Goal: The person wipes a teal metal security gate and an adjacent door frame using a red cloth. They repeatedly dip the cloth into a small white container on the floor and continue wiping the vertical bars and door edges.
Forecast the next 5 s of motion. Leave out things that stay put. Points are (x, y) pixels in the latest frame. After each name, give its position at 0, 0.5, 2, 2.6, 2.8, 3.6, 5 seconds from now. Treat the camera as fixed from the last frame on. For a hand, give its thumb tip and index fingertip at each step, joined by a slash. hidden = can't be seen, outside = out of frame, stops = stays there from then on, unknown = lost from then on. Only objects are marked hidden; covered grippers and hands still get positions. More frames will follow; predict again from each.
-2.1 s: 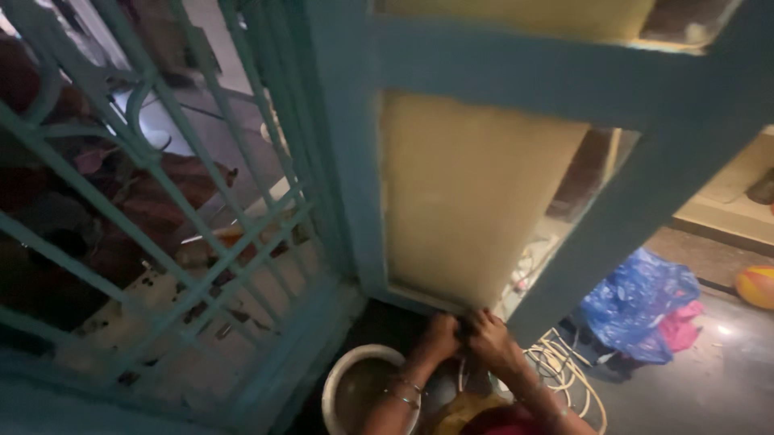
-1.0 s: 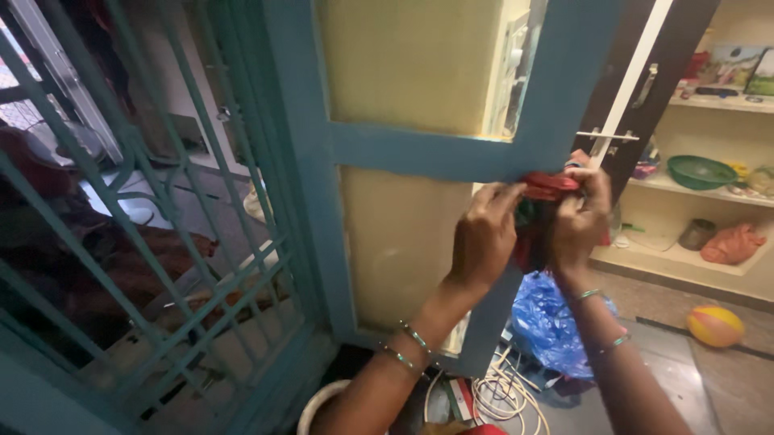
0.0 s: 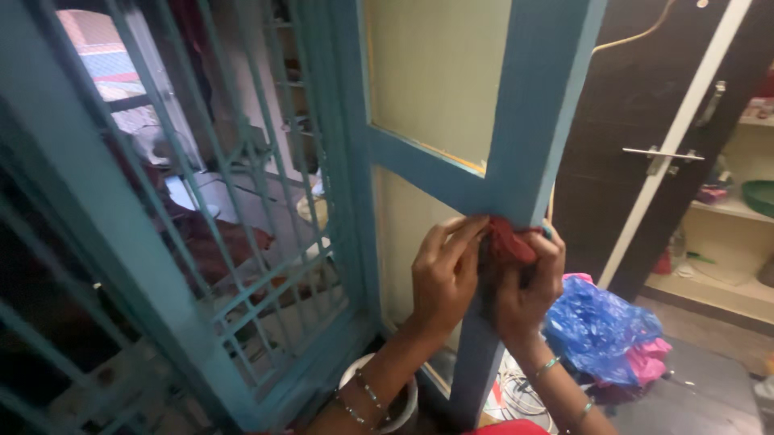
red and green cloth: (504, 251) (391, 256) (328, 22) (357, 251) (354, 302) (344, 273) (338, 269)
blue-framed glass window shutter: (429, 175) (374, 189) (332, 188) (321, 197) (325, 209) (330, 205) (334, 205)
left hand: (475, 235)/(482, 214) (433, 303)/(457, 268) (308, 18)/outside (325, 267)/(324, 221) (332, 319)/(334, 285) (315, 307)/(316, 285) (315, 308)/(307, 292)
right hand: (516, 254)/(525, 235) (413, 331)/(426, 284) (317, 32)/(319, 6) (345, 268)/(348, 243) (348, 306)/(350, 288) (354, 264)/(352, 250) (332, 265)/(340, 239)

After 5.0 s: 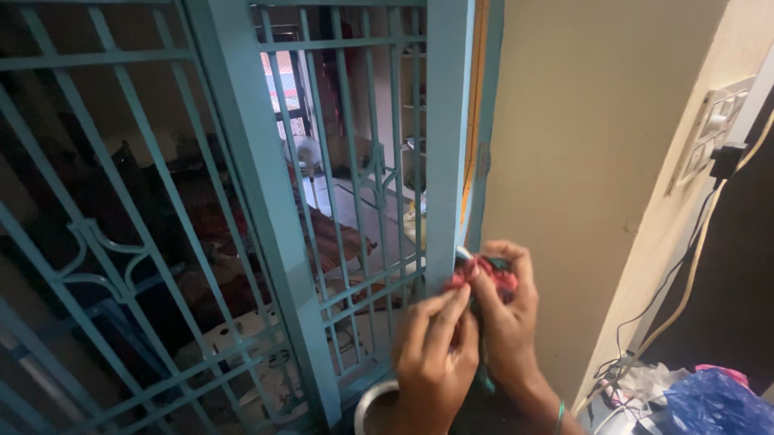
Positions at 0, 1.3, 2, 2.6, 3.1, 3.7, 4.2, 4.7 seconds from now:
red and green cloth: (484, 278) (477, 302) (484, 285) (486, 276) (511, 146) (480, 228) outside (448, 38)
blue-framed glass window shutter: (460, 222) (457, 219) (462, 213) (461, 215) (466, 197) (464, 183) (455, 205) (433, 221)
left hand: (462, 307)/(463, 291) (466, 313)/(464, 304) (474, 306)/(471, 295) (478, 295)/(477, 285) (497, 179)/(497, 167) (467, 225)/(475, 194) outside (399, 31)/outside
right hand: (474, 274)/(483, 252) (475, 290)/(484, 275) (479, 277)/(485, 268) (482, 264)/(488, 258) (505, 135)/(513, 130) (486, 253)/(494, 207) outside (408, 77)/outside

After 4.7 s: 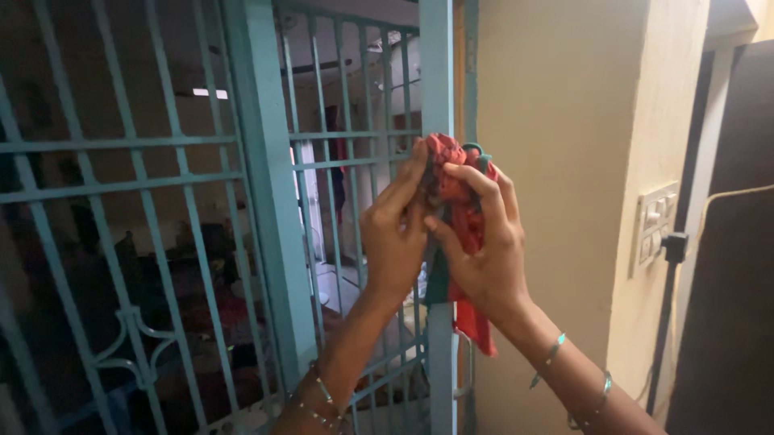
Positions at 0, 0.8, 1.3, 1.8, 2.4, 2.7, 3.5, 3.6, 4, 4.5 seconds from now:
red and green cloth: (457, 199) (581, 209) (630, 217) (664, 268) (673, 325) (695, 259) (640, 305) (634, 331) (626, 359) (624, 282)
blue-framed glass window shutter: (445, 317) (499, 317) (526, 299) (545, 324) (554, 291) stops
left hand: (423, 189)/(424, 139) (554, 207)/(574, 166) (584, 231)/(601, 198) (622, 294)/(633, 247) (618, 334)/(636, 304) (642, 256)/(653, 230) (612, 323)/(623, 299) (607, 347)/(619, 324) (599, 363)/(610, 344) (597, 285)/(610, 268)
right hand: (431, 220)/(460, 166) (524, 259)/(585, 216) (614, 240)/(632, 223) (656, 306)/(646, 273) (691, 374)/(656, 333) (703, 267)/(677, 242) (670, 344)/(646, 313) (661, 368)/(639, 339) (661, 395)/(636, 368) (644, 308)/(625, 282)

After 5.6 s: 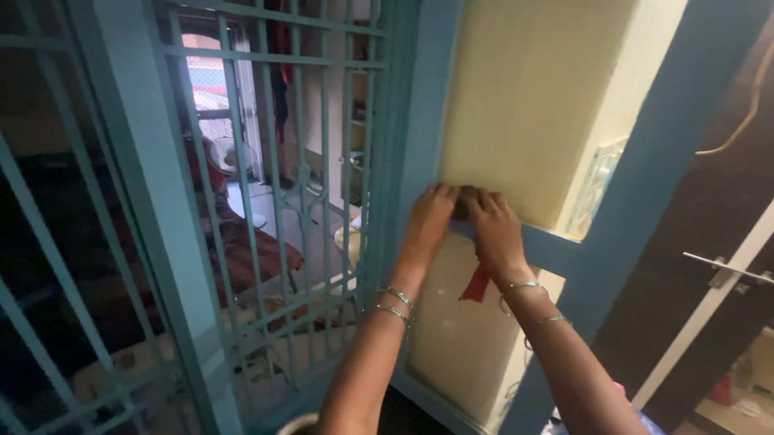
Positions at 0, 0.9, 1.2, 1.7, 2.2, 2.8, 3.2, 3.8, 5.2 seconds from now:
red and green cloth: (466, 211) (360, 347) (318, 381) (308, 427) outside outside outside outside outside
blue-framed glass window shutter: (502, 234) (455, 234) stops
left hand: (444, 207)/(457, 190) (337, 320)/(336, 322) (300, 369)/(297, 370) (301, 430)/(302, 421) outside outside outside outside outside
right hand: (481, 235)/(468, 196) (365, 323)/(364, 313) (329, 356)/(329, 348) (309, 425)/(314, 413) outside outside outside outside outside

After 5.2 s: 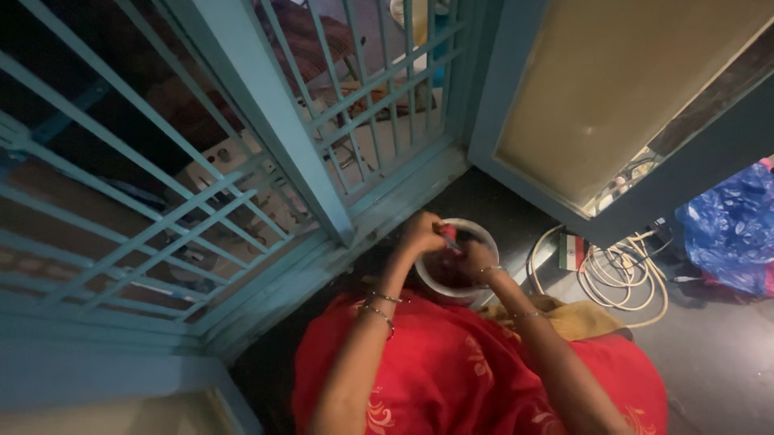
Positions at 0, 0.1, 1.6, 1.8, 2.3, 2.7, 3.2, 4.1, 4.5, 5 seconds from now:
red and green cloth: (449, 240) (445, 241) (458, 236) (459, 247) (459, 248) (455, 254) (460, 252) hidden hidden (475, 238)
left hand: (449, 241)/(444, 232) (441, 250)/(438, 234) (445, 220)/(456, 223) (454, 227)/(460, 225) (472, 224)/(475, 225) (473, 219)/(469, 240) (473, 207)/(468, 224) (474, 187)/(481, 206) (430, 193)/(432, 204) (472, 234)/(487, 207)
right hand: (447, 262)/(457, 258) (452, 256)/(457, 250) (477, 229)/(457, 233) (466, 223)/(441, 233) (445, 259)/(444, 253) (445, 269)/(439, 267) (440, 261)/(444, 256) (443, 248)/(447, 247) (446, 239)/(452, 239) (463, 249)/(464, 251)

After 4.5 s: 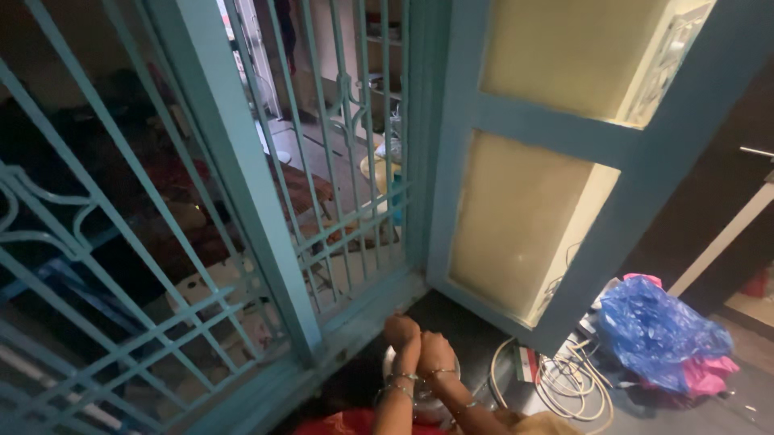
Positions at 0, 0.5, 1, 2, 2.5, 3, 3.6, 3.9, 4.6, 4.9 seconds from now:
red and green cloth: hidden (438, 342) (425, 331) (424, 323) (423, 336) (427, 312) (424, 314) (436, 287) (464, 241) (463, 238)
left hand: (396, 304)/(399, 315) (434, 336)/(443, 310) (424, 315)/(424, 312) (412, 331)/(420, 305) (419, 318)/(419, 318) (427, 328)/(424, 320) (421, 319)/(417, 309) (423, 279)/(423, 284) (437, 256)/(442, 248) (455, 226)/(460, 240)
right hand: (413, 347)/(420, 347) (430, 355)/(430, 358) (422, 344)/(428, 335) (429, 346)/(428, 335) (418, 350)/(423, 338) (429, 315)/(429, 305) (428, 332)/(426, 323) (444, 293)/(441, 280) (495, 232)/(493, 222) (475, 245)/(475, 235)

